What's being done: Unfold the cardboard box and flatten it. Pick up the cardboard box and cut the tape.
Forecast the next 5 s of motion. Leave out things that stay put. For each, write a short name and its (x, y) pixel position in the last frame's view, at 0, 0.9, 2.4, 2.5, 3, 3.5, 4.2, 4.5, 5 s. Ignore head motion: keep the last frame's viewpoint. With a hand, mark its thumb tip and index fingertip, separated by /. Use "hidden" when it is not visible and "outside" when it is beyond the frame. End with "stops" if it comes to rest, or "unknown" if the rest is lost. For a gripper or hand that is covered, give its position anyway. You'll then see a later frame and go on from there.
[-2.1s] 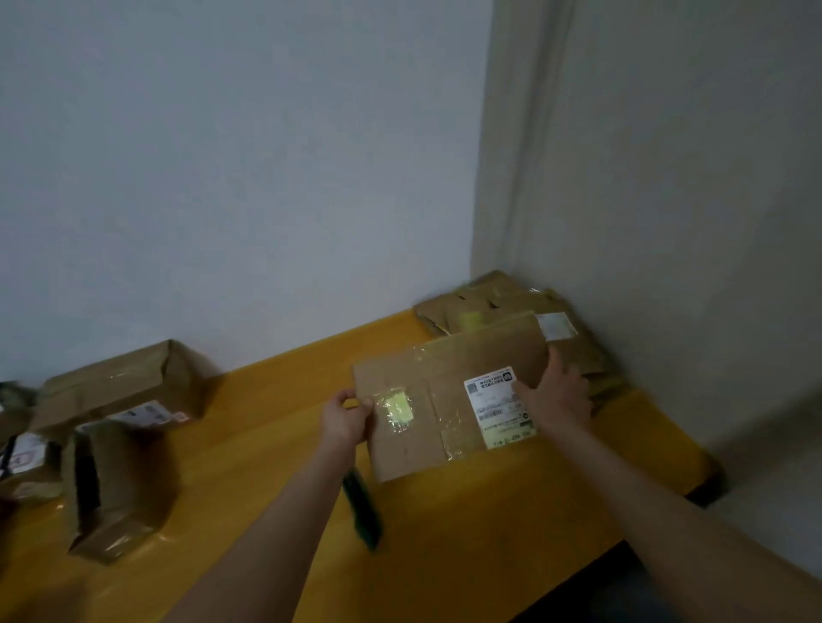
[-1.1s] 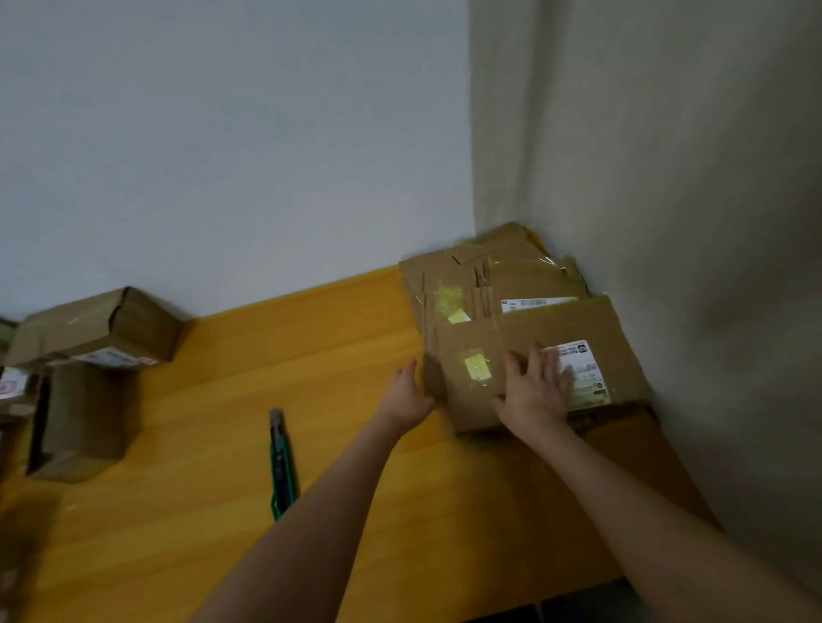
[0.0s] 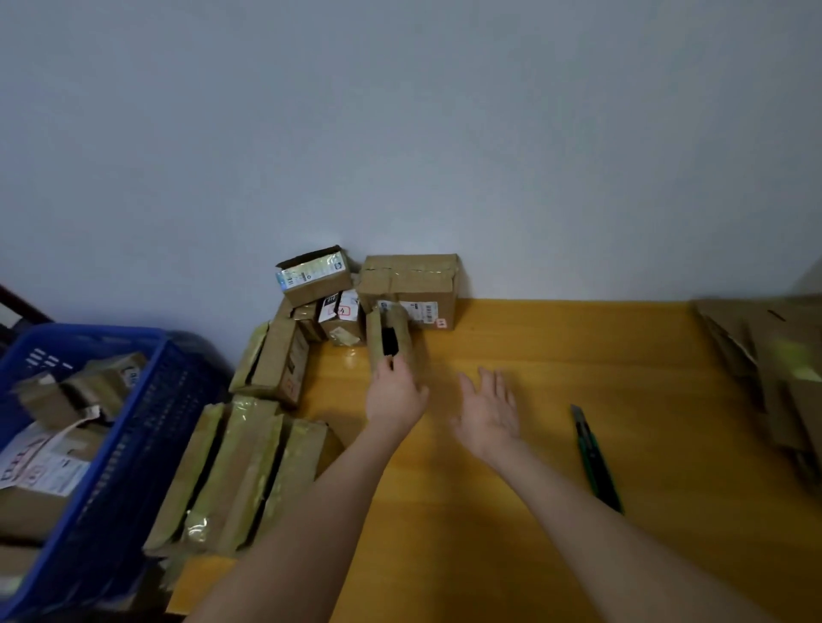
small narrow taped cardboard box: (389, 340) (462, 373) (451, 415) (449, 417) (437, 415) (435, 421) (432, 422) (433, 423) (437, 456)
green utility knife: (596, 460) (583, 435) (479, 458) (490, 460) (491, 462) (503, 478) (500, 504) (504, 517) (464, 468)
left hand: (423, 384)/(400, 351) (480, 403)/(448, 349) (435, 470)/(419, 395) (419, 456)/(423, 386) (409, 434)/(428, 377) (403, 439)/(430, 386) (405, 442)/(427, 386) (405, 441)/(428, 385) (439, 450)/(415, 434)
right hand: (451, 408)/(462, 366) (588, 459)/(602, 423) (483, 435)/(472, 440) (493, 443)/(487, 443) (482, 444)/(497, 432) (497, 469)/(508, 445) (493, 490)/(501, 454) (494, 499)/(500, 466) (461, 451)/(470, 461)

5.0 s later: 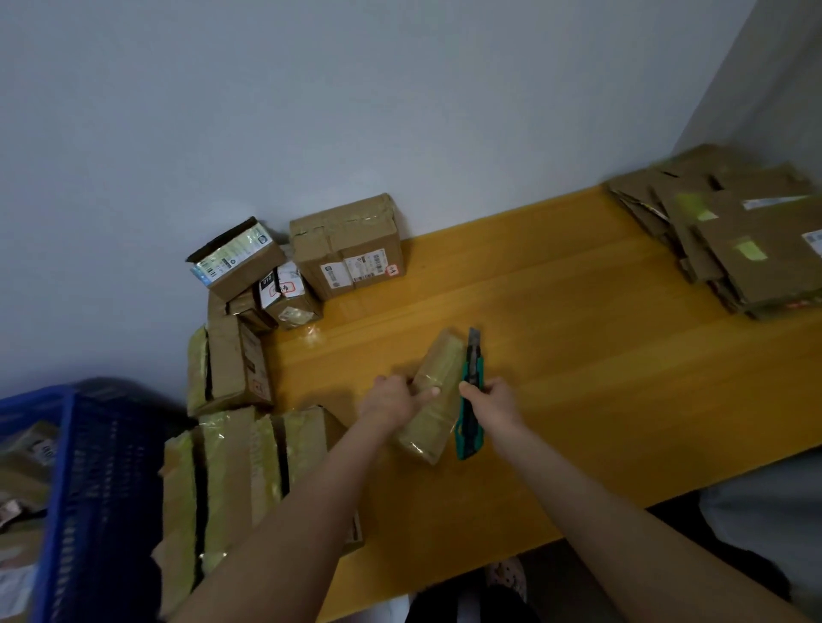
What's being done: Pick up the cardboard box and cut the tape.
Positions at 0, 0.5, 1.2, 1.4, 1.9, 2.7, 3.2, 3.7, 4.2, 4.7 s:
small narrow taped cardboard box: (432, 398) (438, 392) (431, 373) (425, 372) (430, 372) (418, 351) (391, 332) (431, 355) (424, 357) (410, 368)
green utility knife: (470, 394) (475, 378) (486, 381) (478, 387) (463, 368) (471, 391) (493, 375) (486, 374) (488, 390) (503, 413)
left hand: (441, 388)/(409, 383) (428, 376)/(409, 383) (418, 364)/(401, 361) (412, 362)/(400, 360) (419, 361)/(416, 369) (412, 341)/(404, 349) (379, 325)/(370, 341) (409, 367)/(375, 313) (441, 379)/(457, 324) (435, 401)/(431, 332)
right hand: (462, 380)/(472, 386) (465, 375)/(477, 373) (473, 377)/(481, 350) (469, 384)/(470, 341) (461, 377)/(461, 335) (459, 388)/(455, 357) (481, 377)/(483, 347) (481, 367)/(486, 365) (484, 383)/(487, 381) (502, 408)/(505, 382)

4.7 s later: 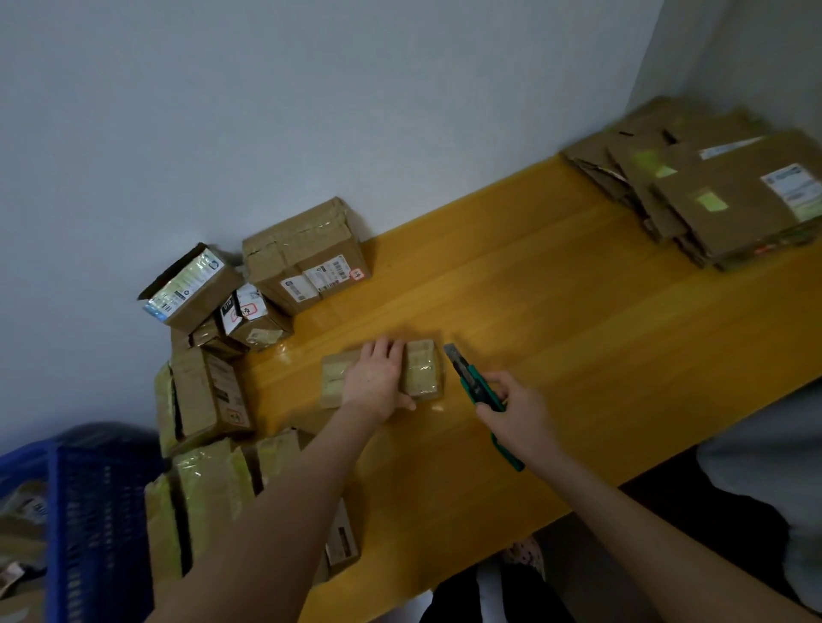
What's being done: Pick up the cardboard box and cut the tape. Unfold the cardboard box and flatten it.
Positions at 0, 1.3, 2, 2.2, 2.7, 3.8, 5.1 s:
small narrow taped cardboard box: (383, 374) (393, 371) (396, 396) (398, 395) (395, 404) (392, 313) (388, 335)
green utility knife: (484, 403) (482, 374) (481, 358) stops
left hand: (413, 403)/(399, 334) (418, 368)/(367, 325) (406, 394)/(374, 366) (404, 396)/(365, 361) (377, 389)/(373, 390) (359, 291)/(364, 281) (365, 314)/(365, 319)
right hand: (477, 402)/(478, 374) (474, 366)/(483, 345) (403, 383)/(413, 387) (411, 382)/(414, 388) (413, 386)/(415, 389) (428, 321)/(421, 310) (435, 291)/(440, 299)

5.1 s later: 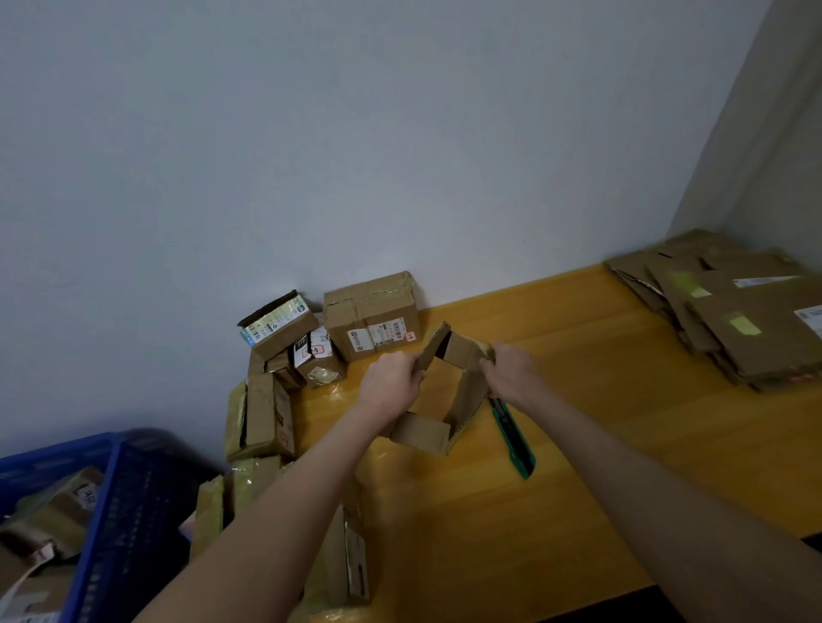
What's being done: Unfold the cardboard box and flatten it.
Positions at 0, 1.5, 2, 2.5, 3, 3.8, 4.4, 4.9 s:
small narrow taped cardboard box: (437, 388) (433, 401) (423, 404) (421, 420) (431, 409) (413, 408) (428, 372) (411, 357)
green utility knife: (510, 434) (506, 426) (519, 428) (502, 459) (497, 470) (503, 433) (504, 450) (504, 450)
left hand: (421, 366)/(420, 371) (458, 421)/(448, 396) (437, 402)/(435, 397) (443, 410)/(434, 408) (437, 425)/(432, 424) (409, 408)/(386, 404) (392, 372)/(400, 375) (387, 335)/(355, 271)
right hand: (482, 358)/(484, 366) (512, 450)/(532, 428) (516, 451)/(518, 440) (506, 474)/(508, 454) (501, 487)/(503, 471) (509, 463)/(524, 436) (465, 362)/(475, 373) (443, 333)/(459, 359)

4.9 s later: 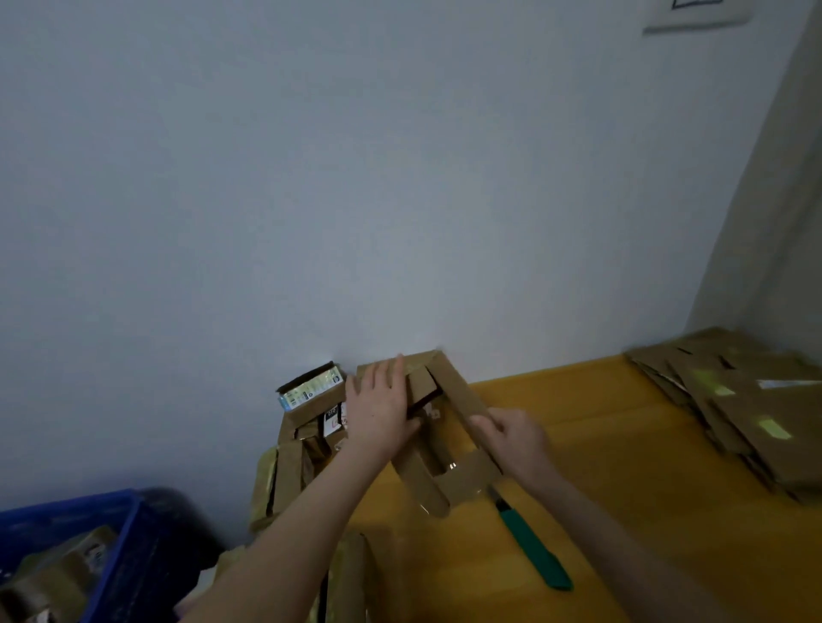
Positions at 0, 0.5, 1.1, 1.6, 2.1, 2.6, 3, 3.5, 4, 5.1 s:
small narrow taped cardboard box: (443, 434) (482, 413) (440, 405) (467, 429) (449, 428) (472, 439) (461, 414) (462, 469) (450, 514) (484, 531)
left hand: (421, 411)/(397, 351) (429, 373)/(425, 401) (406, 406)/(405, 396) (395, 385)/(415, 403) (392, 410)/(395, 417) (410, 404)/(421, 415) (391, 408)/(408, 412) (415, 448)/(408, 442) (418, 493)/(399, 492) (477, 526)/(468, 491)
right hand: (474, 413)/(490, 440) (509, 431)/(539, 421) (521, 461)/(502, 417) (495, 458)/(508, 414) (491, 466)/(512, 398) (506, 459)/(516, 462) (548, 417)/(520, 434) (508, 478)/(521, 446) (505, 542)/(513, 501) (480, 525)/(482, 490)

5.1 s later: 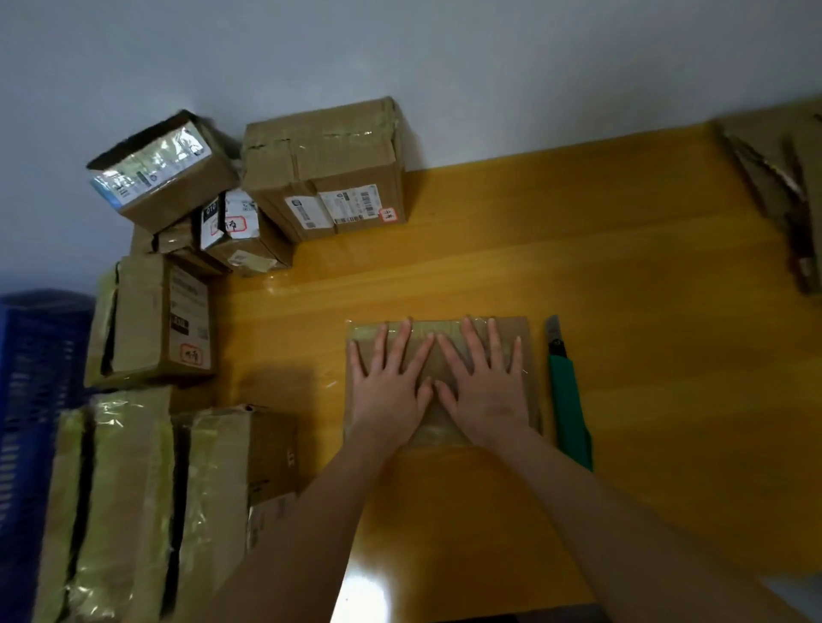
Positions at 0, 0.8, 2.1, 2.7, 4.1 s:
small narrow taped cardboard box: (439, 382) (436, 394) outside outside hidden
left hand: (431, 375)/(425, 330) (419, 392)/(403, 340) (780, 304)/(730, 269) outside (287, 435)/(225, 367)
right hand: (435, 376)/(445, 329) (469, 387)/(476, 338) outside outside (338, 453)/(348, 379)

